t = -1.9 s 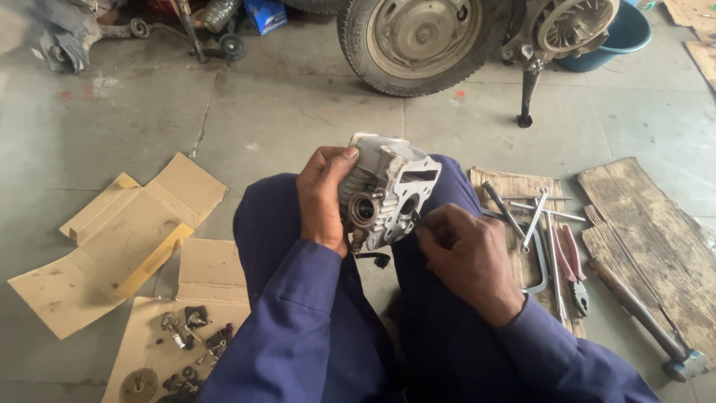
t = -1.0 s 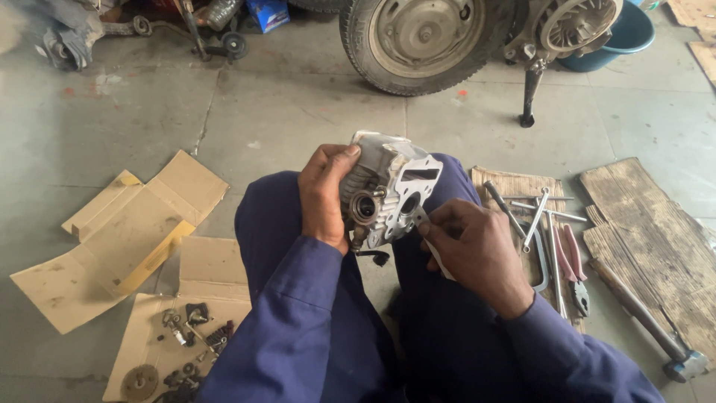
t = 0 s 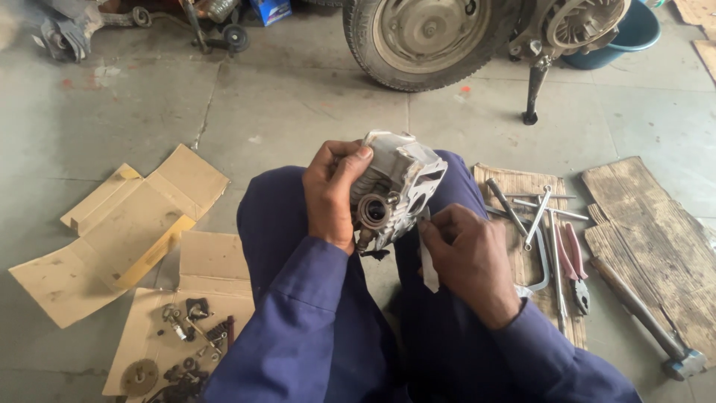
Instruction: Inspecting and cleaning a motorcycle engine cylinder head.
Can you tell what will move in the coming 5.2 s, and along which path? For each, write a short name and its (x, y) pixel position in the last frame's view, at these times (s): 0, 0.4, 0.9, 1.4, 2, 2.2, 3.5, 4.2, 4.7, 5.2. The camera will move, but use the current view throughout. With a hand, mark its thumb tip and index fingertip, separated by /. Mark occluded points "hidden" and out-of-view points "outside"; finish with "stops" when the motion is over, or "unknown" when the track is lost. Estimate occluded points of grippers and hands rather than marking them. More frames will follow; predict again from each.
flat metal scraper blade: (428, 252) (426, 261) (429, 260) (425, 260) (422, 258) (424, 256) (421, 257) (486, 215) (518, 278) (533, 308)
left hand: (361, 152)/(364, 155) (361, 151)/(363, 155) (358, 153)/(361, 154) (357, 152)/(361, 156) (358, 154)/(363, 156) (359, 153)/(364, 155) (357, 153)/(364, 158) (355, 153)/(362, 155) (341, 147)/(365, 150) (338, 151)/(357, 152)
right hand: (424, 223)/(433, 228) (419, 231)/(420, 236) (420, 231)/(423, 232) (418, 230)/(421, 231) (416, 230)/(420, 232) (418, 228)/(422, 232) (417, 222)/(416, 236) (498, 234)/(488, 210) (547, 297)/(545, 285) (485, 327)/(482, 319)

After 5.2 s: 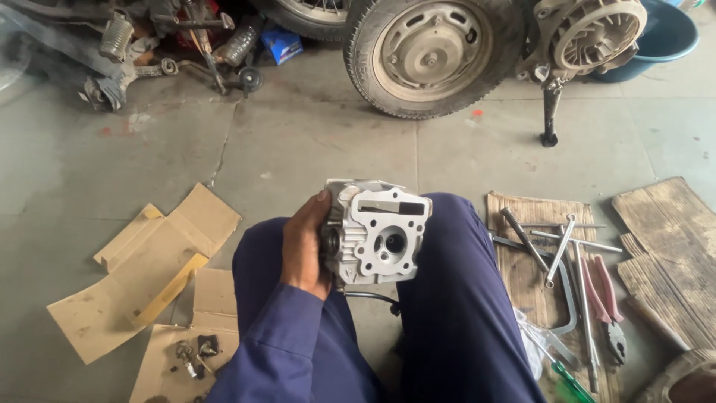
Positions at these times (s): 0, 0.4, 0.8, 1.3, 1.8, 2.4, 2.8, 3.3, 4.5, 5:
aluminium cylinder head: (377, 233) (376, 224) (380, 227) (374, 228) (368, 228) (365, 242) (369, 250) (342, 256) (324, 282) (358, 259)
black rag: hidden (607, 289) (458, 275) (433, 288) (597, 228) (566, 327) stops
white and grey striped cloth: (533, 344) (533, 344) (533, 344) (533, 344) (533, 344) (544, 344) (538, 324) (578, 281) hidden (393, 345)
left hand: (321, 194)/(343, 192) (329, 186)/(360, 188) (340, 194)/(359, 188) (340, 192)/(355, 192) (325, 187)/(348, 184) (296, 196)/(339, 191) (310, 194)/(349, 204) (285, 214)/(309, 201) outside/(329, 398) (346, 281)/(338, 203)
right hand: (510, 362)/(507, 352) (584, 287)/(581, 278) (394, 284)/(397, 247) (438, 249)/(438, 227) (558, 260)/(531, 245) (547, 360)/(551, 365) (559, 329)/(547, 332) (654, 252)/(630, 234) unknown

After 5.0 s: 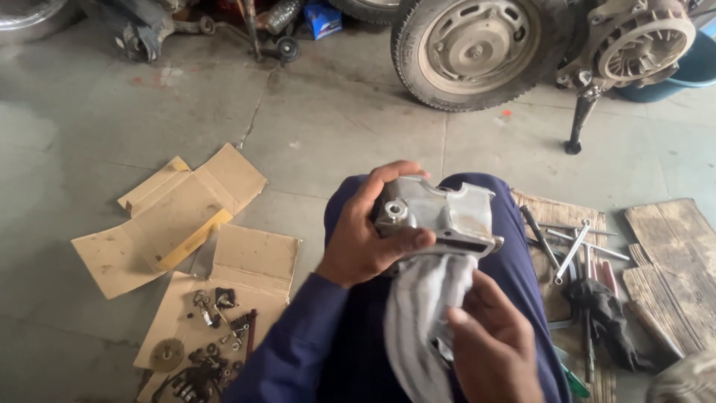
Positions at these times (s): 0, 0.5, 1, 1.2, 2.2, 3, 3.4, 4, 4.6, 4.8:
aluminium cylinder head: (436, 222) (434, 225) (432, 210) (440, 205) (449, 197) (438, 195) (432, 191) stops
flat metal scraper blade: hidden hidden hidden hidden hidden (488, 259) (461, 250) (463, 248) (458, 247) (457, 248)
white and grey striped cloth: (427, 319) (503, 328) (407, 364) (477, 379) stops
left hand: (427, 239)/(414, 172) (423, 209)/(412, 173) (407, 203)/(387, 178) (423, 220)/(379, 171) (456, 192)/(408, 143) (450, 198)/(402, 147) stops
right hand: (451, 313)/(451, 268) (505, 328)/(491, 299) (451, 384)/(431, 381) outside/(521, 384) (559, 357)/(560, 352) (479, 266)/(489, 236) (463, 250)/(470, 244) stops

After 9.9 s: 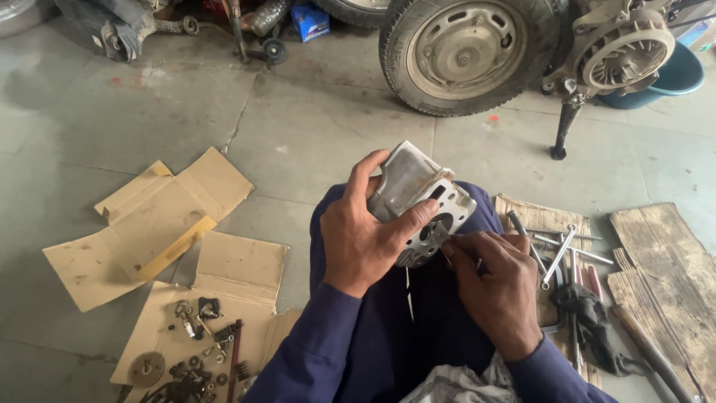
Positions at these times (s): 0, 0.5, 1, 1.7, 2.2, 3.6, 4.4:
flat metal scraper blade: (445, 245) (446, 243) (454, 249) (445, 242) (450, 247) (461, 242) (462, 237)
right hand: (450, 246)/(454, 240) (453, 244)/(457, 240) (451, 257)/(455, 249) (449, 246)/(459, 237) (451, 258)/(455, 246) (462, 247)/(470, 244) (459, 246)/(464, 242)

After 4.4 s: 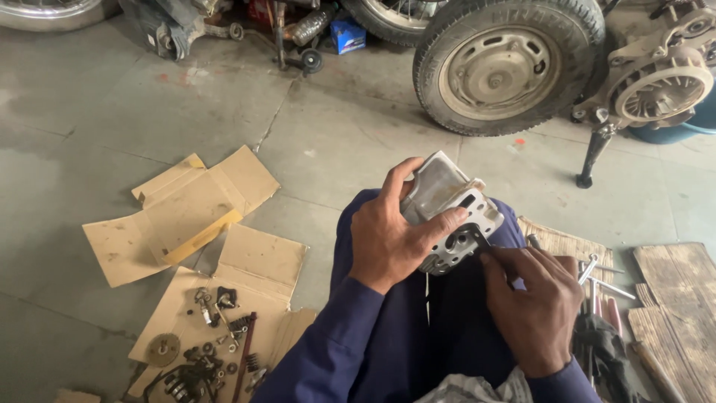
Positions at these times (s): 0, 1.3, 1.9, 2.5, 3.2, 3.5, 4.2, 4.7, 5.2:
aluminium cylinder head: (450, 212) (442, 201) (448, 204) (498, 237) (458, 311) (482, 284) (527, 321) (493, 311) (470, 268)
flat metal scraper blade: (487, 249) (474, 216) (471, 276) hidden hidden (579, 326) (582, 331) (541, 330) (547, 357)
left hand: (461, 213)/(420, 161) (458, 175)/(421, 134) (461, 195)/(422, 142) (518, 286)/(484, 195) (408, 341)/(388, 282) (465, 331)/(407, 243) (456, 327)/(469, 295) (493, 356)/(460, 267) (462, 236)/(434, 210)
right hand: (483, 257)/(488, 254) (483, 228)/(472, 221) (475, 261)/(478, 252) (574, 372)/(575, 368) (578, 369)/(581, 365) (587, 337)/(584, 331) (593, 355)/(601, 330) (549, 360)/(543, 341) (554, 363)/(559, 352)

